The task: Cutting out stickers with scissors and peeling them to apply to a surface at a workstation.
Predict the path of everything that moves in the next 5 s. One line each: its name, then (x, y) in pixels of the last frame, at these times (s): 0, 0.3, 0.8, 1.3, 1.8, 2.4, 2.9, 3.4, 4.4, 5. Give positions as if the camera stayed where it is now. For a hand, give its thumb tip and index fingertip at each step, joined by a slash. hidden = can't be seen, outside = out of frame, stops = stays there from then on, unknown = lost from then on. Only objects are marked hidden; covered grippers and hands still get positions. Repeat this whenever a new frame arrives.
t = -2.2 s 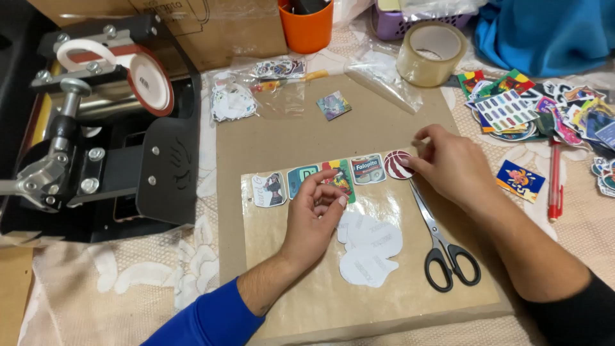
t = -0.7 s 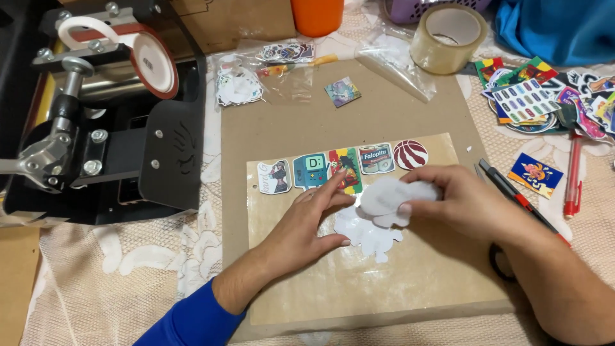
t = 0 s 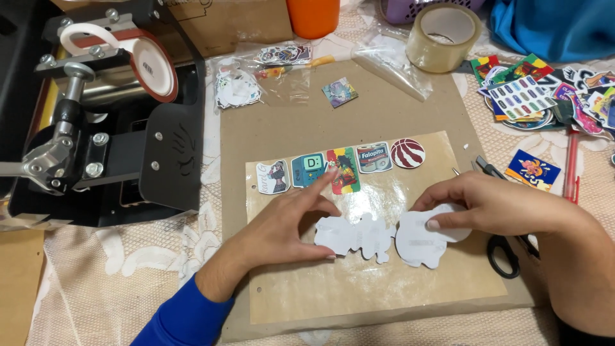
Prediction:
black-and-white figure sticker: (423, 235) (398, 229) (400, 232) (389, 247) (387, 229) (375, 227) (373, 239) (373, 247) (449, 152) (439, 155)
colorful cartoon girl sticker with white back: (334, 235) (339, 225) (341, 219) (346, 225) (350, 241) (358, 256) stops
round white-backed sticker: (452, 223) (436, 215) (438, 232) (438, 235) stops
white-backed sticker with two stubby legs: (419, 250) (409, 243) (397, 247) (392, 257) (397, 254) stops
white-backed figure sticker with oval head: (371, 236) (371, 236) (366, 227) (366, 221) (365, 217) hidden hidden hidden (364, 221) (364, 221)
left hand: (333, 258)/(336, 169) (331, 238)/(323, 158) (333, 239)/(319, 157) (345, 251)/(336, 167) (349, 268)/(351, 181) (358, 238)/(371, 231) (366, 255)/(374, 256) (363, 253)/(370, 255) (352, 235)/(343, 195) (346, 227)/(343, 187)
right hand: (432, 223)/(413, 221) (409, 204)/(391, 196) (413, 224)/(393, 220) (404, 269)/(384, 232) (393, 220)/(379, 202) (386, 217)/(379, 184) (376, 237)/(362, 199) (375, 241)/(359, 203) (460, 149)/(461, 140) (446, 150)/(451, 140)

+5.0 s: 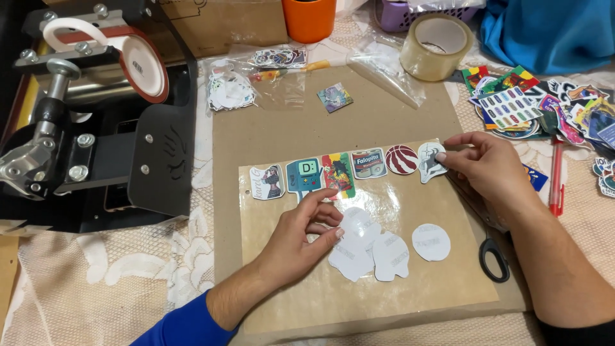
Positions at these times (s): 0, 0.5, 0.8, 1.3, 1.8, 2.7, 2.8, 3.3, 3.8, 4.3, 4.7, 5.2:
black smartphone: (117, 196) (117, 196) (117, 196) (117, 196) (117, 196) (115, 208) (114, 211) (113, 217) (112, 213) (104, 210) stops
left hand: (340, 233)/(337, 193) (339, 232)/(336, 192) (339, 232)/(336, 192) (338, 232)/(335, 192) (311, 281)/(293, 282) (145, 215)/(79, 208) (143, 226)/(77, 216) (144, 238)/(70, 226) (145, 231)/(68, 221) (156, 238)/(149, 224) (148, 237)/(128, 214) (152, 234)/(146, 227)
right hand: (438, 157)/(443, 146) (435, 152)/(437, 150) (433, 153)/(438, 151) (440, 174)/(435, 146) (428, 168)/(425, 156) (422, 169)/(422, 149) stops

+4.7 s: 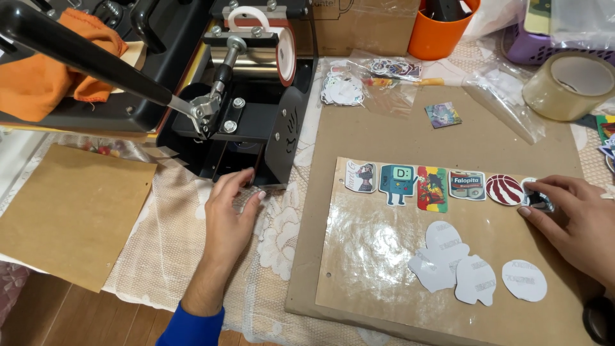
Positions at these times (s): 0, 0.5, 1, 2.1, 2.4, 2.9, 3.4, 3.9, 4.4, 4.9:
black-and-white figure sticker: (535, 196) (536, 195) (536, 195) outside stops
black smartphone: (238, 161) (238, 161) (238, 160) (255, 160) stops
small piece of clear tape: hidden hidden hidden (533, 211) (523, 212) (525, 187) (533, 220) (546, 217) (542, 211) (530, 210)
left hand: (261, 193)/(252, 169) (262, 192)/(259, 185) (261, 192)/(259, 192) (507, 228)/(490, 231) (510, 204)/(493, 211) (485, 160)/(472, 165) (537, 226)/(543, 233) (530, 219)/(523, 217) (516, 199)/(513, 177) (502, 212)/(505, 200)
right hand: (527, 207)/(529, 184) (527, 207)/(529, 184) (527, 208)/(528, 185) (577, 229)/(563, 202) (550, 253)/(543, 211) (576, 210)/(574, 207) (561, 219)/(538, 224) (573, 216)/(561, 201) (549, 254)/(575, 203) (557, 221)/(565, 203)

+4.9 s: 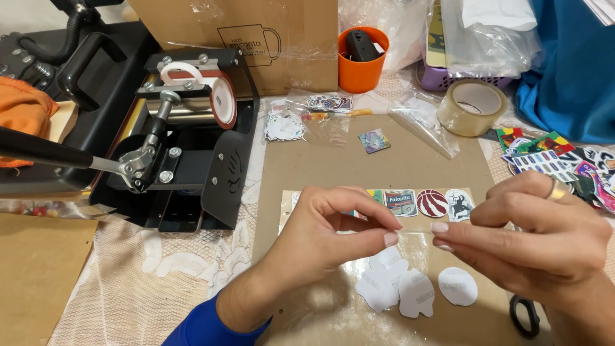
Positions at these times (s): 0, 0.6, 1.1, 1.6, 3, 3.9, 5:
black-handled scissors: (522, 308) (522, 308) (522, 308) (522, 308) (522, 308) (522, 308) (525, 277)
small piece of clear tape: (416, 235) (418, 237) (415, 215) (412, 209) (406, 212) (411, 211) (412, 216)
left hand: (397, 239)/(396, 228) (392, 232)/(403, 223) (397, 216)/(396, 204) (403, 220)/(403, 209) (399, 216)/(391, 186) (402, 215)/(403, 209) (398, 209)/(414, 216)
right hand: (439, 242)/(439, 226) (432, 260)/(442, 235) (432, 223)/(433, 213) (429, 220)/(424, 213) (417, 228)/(412, 215) (422, 226)/(423, 211) (509, 315)/(513, 291)

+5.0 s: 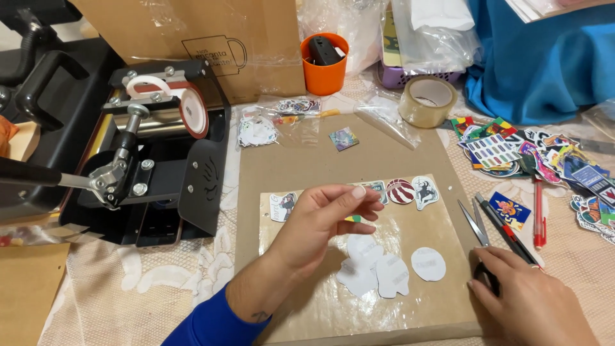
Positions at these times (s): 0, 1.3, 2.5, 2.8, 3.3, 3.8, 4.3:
black-handled scissors: (483, 245) (410, 262) (422, 237) (465, 233) (458, 230) stops
small piece of clear tape: (375, 197) (391, 225) (386, 207) (378, 242) (376, 265) (357, 281) (350, 279)
left hand: (362, 192)/(378, 198) (383, 220)/(385, 216) (377, 216)/(382, 198) (351, 256)/(361, 207) (346, 300)/(351, 230) (304, 242)/(296, 202) (337, 277)/(322, 214)
right hand: (474, 281)/(476, 261) (379, 288)/(397, 269) (415, 260)/(419, 225) (482, 264)/(476, 242) (378, 271)/(384, 267) (354, 293)/(361, 280) (350, 291)/(357, 281)

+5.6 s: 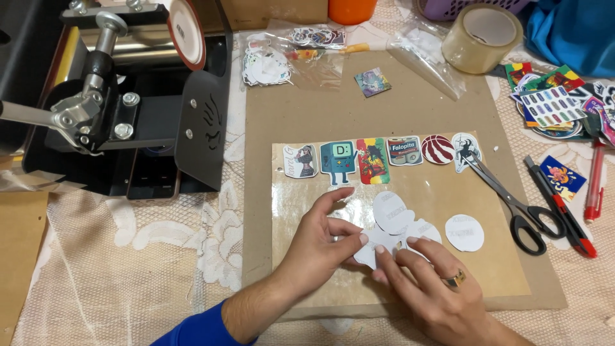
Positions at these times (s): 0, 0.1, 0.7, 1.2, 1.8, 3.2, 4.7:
black-handled scissors: (510, 203) (510, 203) (510, 203) (510, 203) (510, 203) hidden (462, 246)
colorful cartoon girl sticker with white back: (377, 248) (377, 248) (384, 247) (385, 233) (293, 198) stops
left hand: (367, 237)/(355, 191) (365, 230)/(353, 190) (358, 242)/(364, 189) (365, 246)/(343, 183) (306, 263)/(256, 183) (266, 224)/(270, 210) (410, 265)/(417, 260)
right hand: (373, 272)/(380, 252) (368, 275)/(383, 249) (396, 247)/(378, 243) (401, 243)/(398, 234) (297, 186)/(282, 144) (440, 187)/(441, 157) (422, 270)/(436, 259)

